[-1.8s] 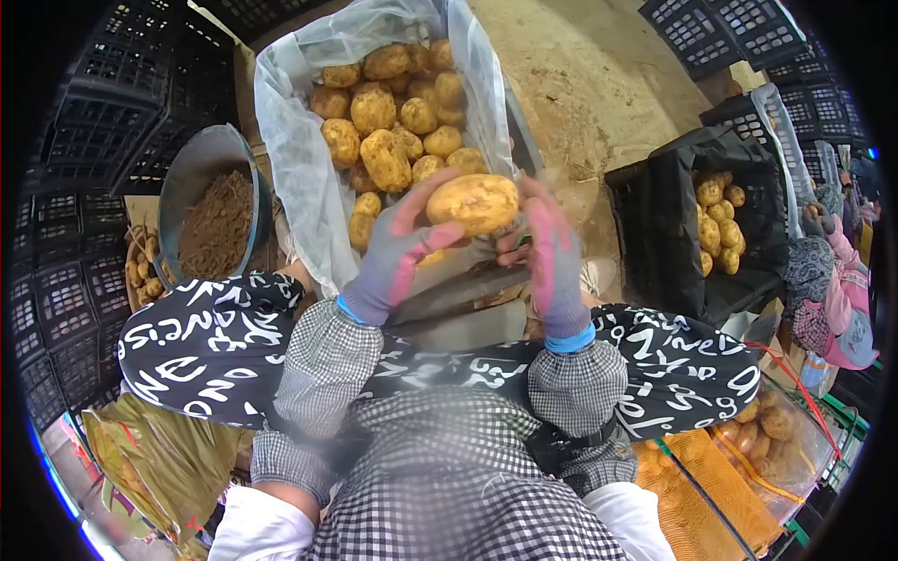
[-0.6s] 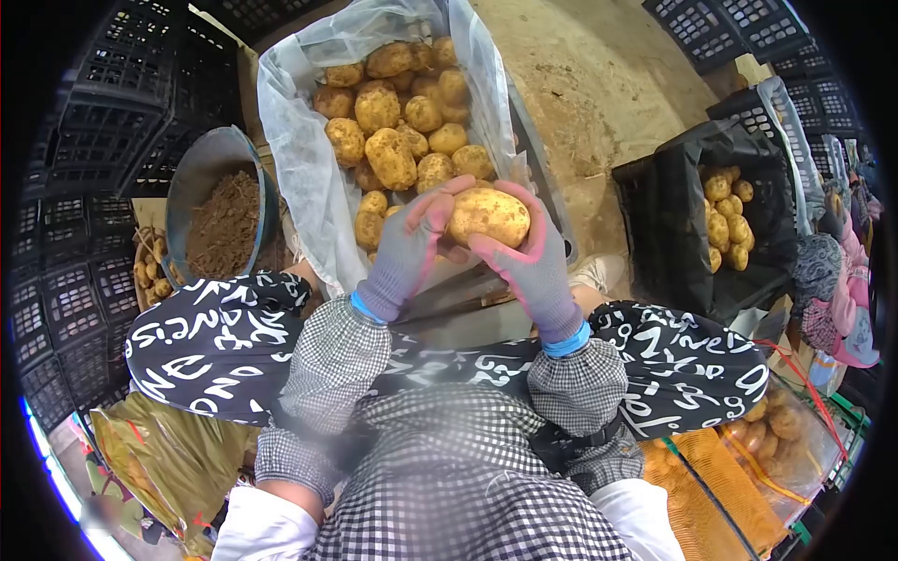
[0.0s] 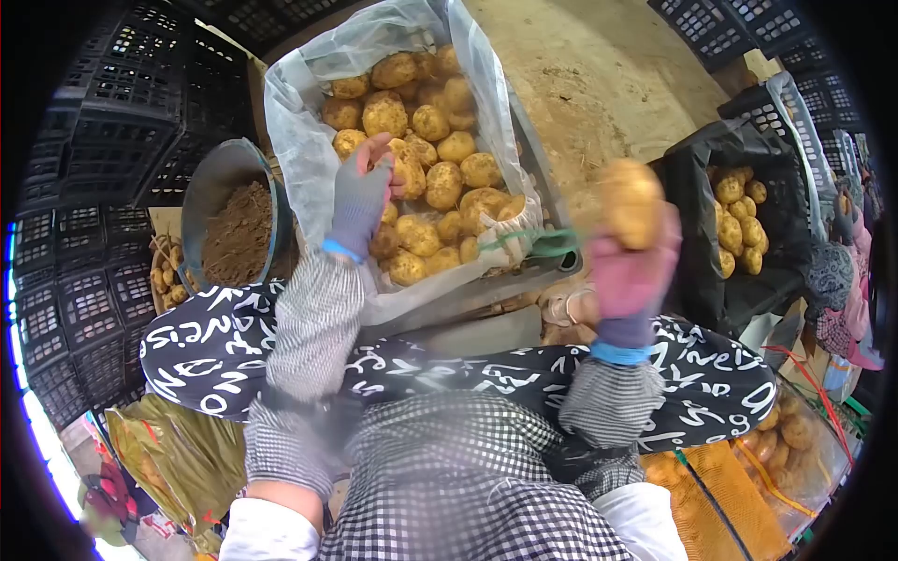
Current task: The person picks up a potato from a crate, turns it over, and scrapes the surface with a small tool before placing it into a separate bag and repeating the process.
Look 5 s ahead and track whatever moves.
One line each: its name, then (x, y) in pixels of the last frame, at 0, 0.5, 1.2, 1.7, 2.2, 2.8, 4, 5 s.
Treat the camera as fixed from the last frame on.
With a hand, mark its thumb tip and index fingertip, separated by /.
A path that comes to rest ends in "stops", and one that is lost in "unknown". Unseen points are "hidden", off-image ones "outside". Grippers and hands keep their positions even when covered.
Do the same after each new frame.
large round potato: (443, 184) (455, 197) (476, 222) (477, 241) (479, 240) (488, 230) (483, 219) (479, 226)
small knife with green cord: (568, 234) (677, 229) hidden hidden hidden hidden (522, 181) (524, 177)
left hand: (392, 154)/(391, 137) (450, 191)/(453, 161) (486, 282)/(459, 172) (482, 270)/(470, 189) (478, 239)/(455, 183) (483, 267)/(461, 182) (436, 197)/(460, 192) (424, 207)/(473, 212)
right hand: (674, 222)/(648, 197) (713, 232)/(686, 196) (497, 263)/(488, 190) (517, 238)/(473, 219) (518, 216)/(462, 221) (539, 210)/(479, 210) (530, 200)/(506, 194) (527, 206)/(511, 186)

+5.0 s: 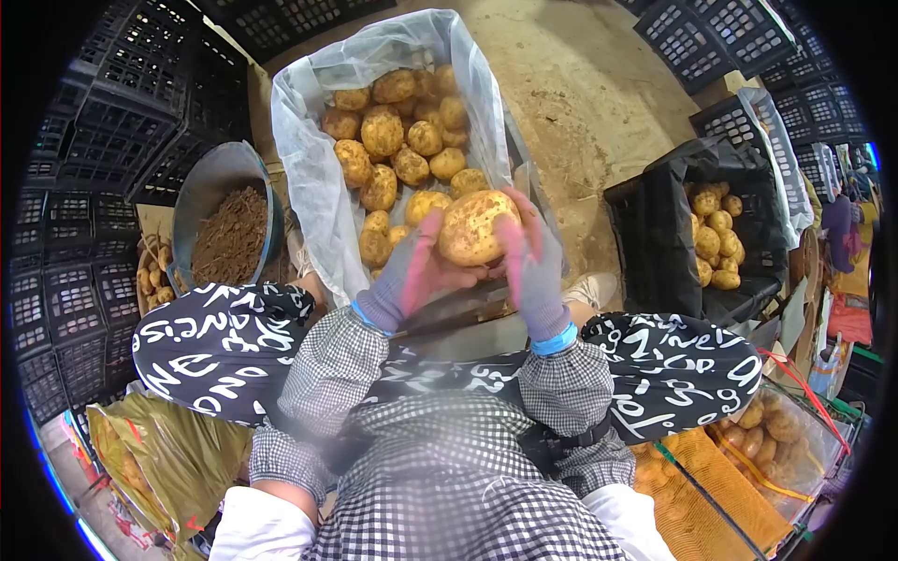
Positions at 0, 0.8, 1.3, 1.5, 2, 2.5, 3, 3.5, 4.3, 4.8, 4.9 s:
large round potato: (477, 229) (193, 295) (130, 466) (128, 461) hidden hidden hidden hidden hidden hidden hidden
small yellow potato: (448, 163) (448, 163) (448, 163) (448, 163) (448, 163) (448, 163) (454, 164) (462, 165) (461, 222) stops
small knife with green cord: (522, 182) hidden hidden hidden (511, 187) (556, 172) (597, 181) (567, 173) hidden hidden hidden
left hand: (433, 206)/(473, 215) (173, 325)/(176, 253) (138, 459)/(128, 453) (154, 464)/(142, 463) (144, 476)/(122, 471) (100, 377)/(58, 359) (450, 167)/(463, 153) (471, 193)/(461, 139) (470, 256)/(452, 185) (452, 218)/(460, 189) (468, 233)/(468, 196)
right hand: (526, 206)/(509, 192) (486, 203)/(472, 177) (471, 202)/(457, 181) (487, 207)/(474, 186) (513, 209)/(501, 189) (547, 203)/(541, 177) (591, 202)/(581, 190) (551, 198)/(543, 185) (481, 246)/(484, 198) (478, 260)/(479, 200) (487, 254)/(486, 198)

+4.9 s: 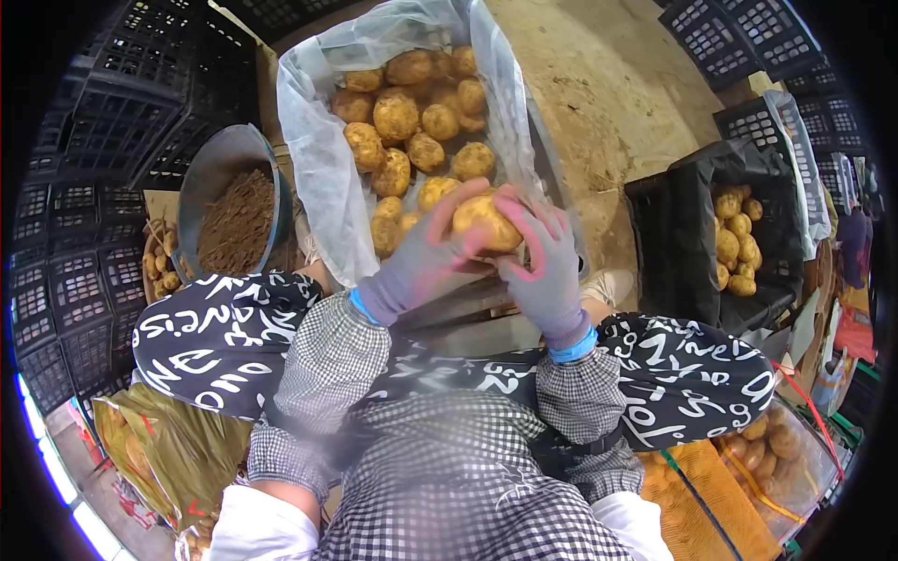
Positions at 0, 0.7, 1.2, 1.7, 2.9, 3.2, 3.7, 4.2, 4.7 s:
small yellow potato: (485, 223) (498, 212) (617, 195) hidden hidden hidden hidden hidden hidden
dirt-patched yellow potato: (384, 234) (384, 234) (384, 234) hidden (491, 240) (506, 201) (484, 225) (480, 229) (468, 221)
small knife with green cord: hidden (547, 162) (571, 232) (694, 198) (563, 182) (527, 181) (509, 192) (491, 204) (473, 215)
left hand: (487, 235)/(487, 191) (492, 240)/(481, 182) (421, 157)/(420, 131) (428, 240)/(423, 211) (477, 233)/(484, 226) (507, 196)/(501, 191) (481, 230)/(476, 208) (463, 224)/(469, 213) (424, 201)/(462, 206)
right hand: (505, 256)/(507, 196) (503, 241)/(519, 183) (649, 223)/(638, 184) (695, 228)/(684, 194) (500, 238)/(507, 204) (500, 228)/(516, 184) (484, 272)/(501, 196) (483, 252)/(511, 194) (491, 251)/(484, 210)

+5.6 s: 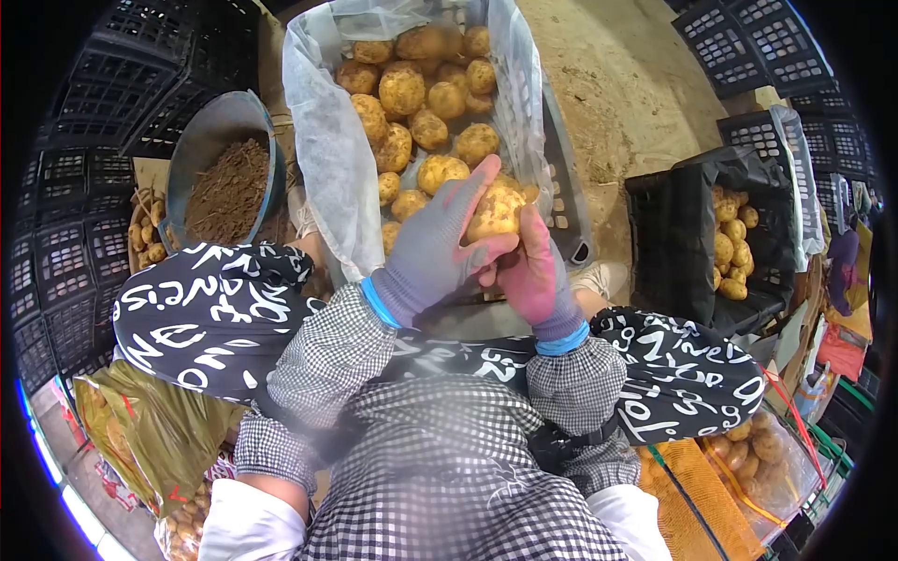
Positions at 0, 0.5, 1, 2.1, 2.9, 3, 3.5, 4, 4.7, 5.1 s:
dirt-patched yellow potato: (495, 215) (483, 203) (477, 211) (476, 200) (496, 212) (494, 211) (488, 209) stops
small knife with green cord: (531, 173) (556, 163) (504, 190) (522, 191) (576, 165) (584, 161) (517, 193) (512, 194) (505, 194) (507, 189)
left hand: (510, 246)/(489, 166) (500, 245)/(480, 165) (482, 239)/(487, 173) (489, 238)/(482, 165) (504, 251)/(489, 164) (503, 254)/(488, 168) (489, 241)/(485, 171) (482, 247)/(476, 182) (488, 246)/(485, 173) (482, 235)/(479, 170)
right hand: (540, 209)/(485, 208) (549, 202)/(548, 169) (522, 223)/(518, 191) (531, 219)/(526, 185) (534, 217)/(554, 172) (557, 209)/(575, 169) (516, 231)/(520, 189) (497, 244)/(489, 209) (520, 223)/(518, 184) (520, 223)/(516, 186)

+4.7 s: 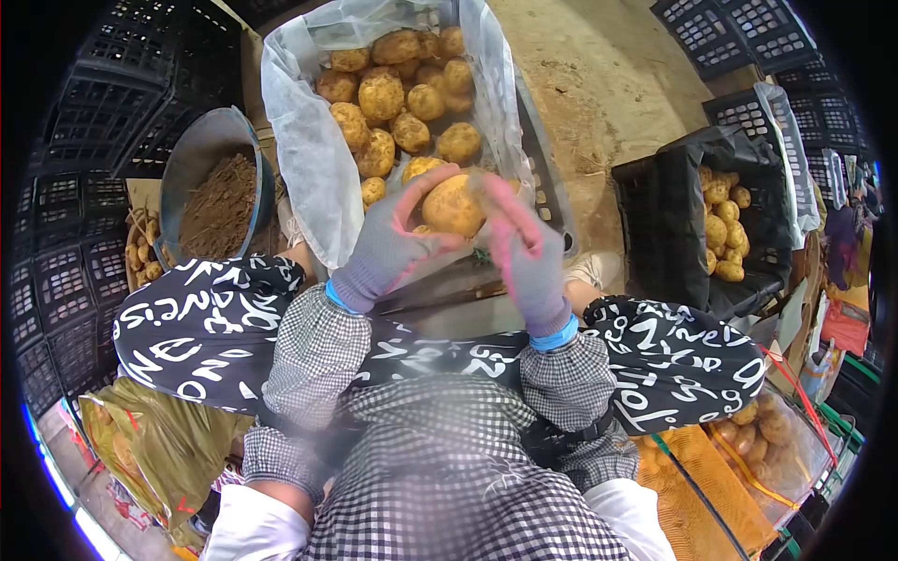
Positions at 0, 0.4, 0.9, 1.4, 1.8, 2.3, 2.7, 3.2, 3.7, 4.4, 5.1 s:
dirt-patched yellow potato: (455, 208) (455, 203) (445, 173) (751, 222) hidden hidden hidden hidden hidden hidden hidden
large long potato: (422, 170) (422, 170) (433, 173) (441, 175) (433, 164) (491, 194) (482, 214) (471, 217) (473, 206) (470, 196) (462, 195)
small knife with green cord: (478, 189) (479, 184) (545, 159) (718, 230) (605, 193) hidden hidden hidden hidden (547, 145) (559, 155)
left hand: (464, 242)/(458, 170) (454, 231)/(452, 168) (415, 164)/(440, 136) (446, 202)/(440, 156) (428, 169)/(422, 142) (480, 227)/(475, 159) (470, 216)/(468, 183) (448, 217)/(450, 183) (471, 240)/(451, 162) (476, 240)/(439, 139) (463, 216)/(432, 139)
right hand: (493, 217)/(492, 179) (494, 216)/(490, 180) (530, 193)/(519, 157) (752, 249)/(729, 200) (621, 187)/(610, 159) (512, 217)/(536, 157) (519, 192)/(525, 169) (475, 224)/(519, 167) (516, 199)/(509, 178) (518, 206)/(532, 157) (543, 199)/(524, 165)

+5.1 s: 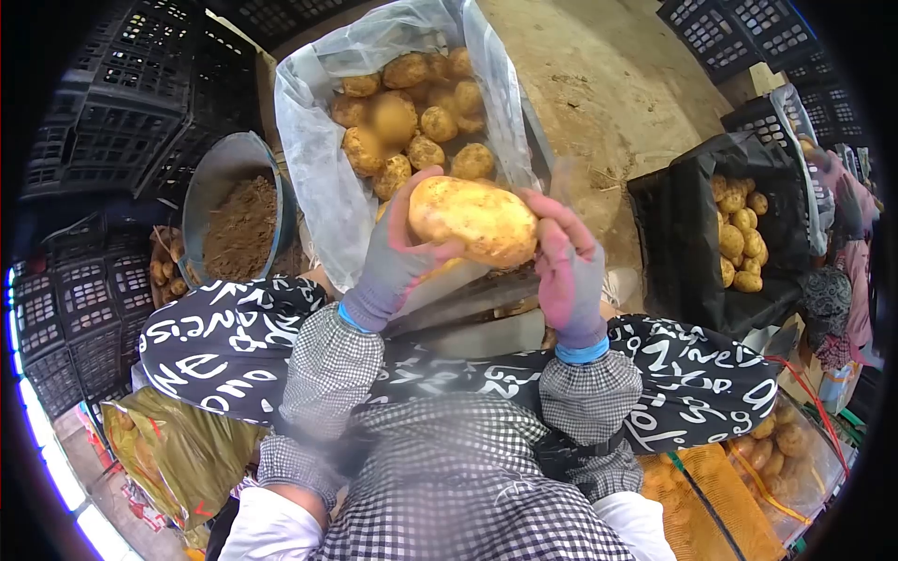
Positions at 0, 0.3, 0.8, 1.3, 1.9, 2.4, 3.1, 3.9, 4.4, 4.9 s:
large long potato: (473, 220) (472, 222) (477, 224) (763, 223) (757, 203) stops
speckled oblong potato: hidden hidden hidden hidden (418, 231) (444, 207) (510, 214) (497, 230) (493, 226) (500, 237)
small knife with green cord: (560, 182) (621, 201) (692, 230) (737, 252) (637, 224) (599, 183) (578, 177) (550, 170) (554, 170) (539, 177)
left hand: (467, 247)/(437, 170) (474, 253)/(443, 173) (436, 198)/(447, 168) (420, 243)/(431, 207) (417, 229)/(420, 186) (447, 234)/(434, 203) (513, 266)/(486, 168) (495, 268)/(492, 196) (470, 249)/(475, 184) (493, 272)/(494, 199)
right hand: (543, 229)/(528, 193) (541, 224)/(512, 204) (487, 266)/(512, 197) (767, 247)/(762, 220) (662, 211)/(651, 176) (576, 218)/(574, 191) (523, 250)/(548, 179) (502, 254)/(530, 191) (550, 238)/(535, 191) (519, 269)/(526, 202)

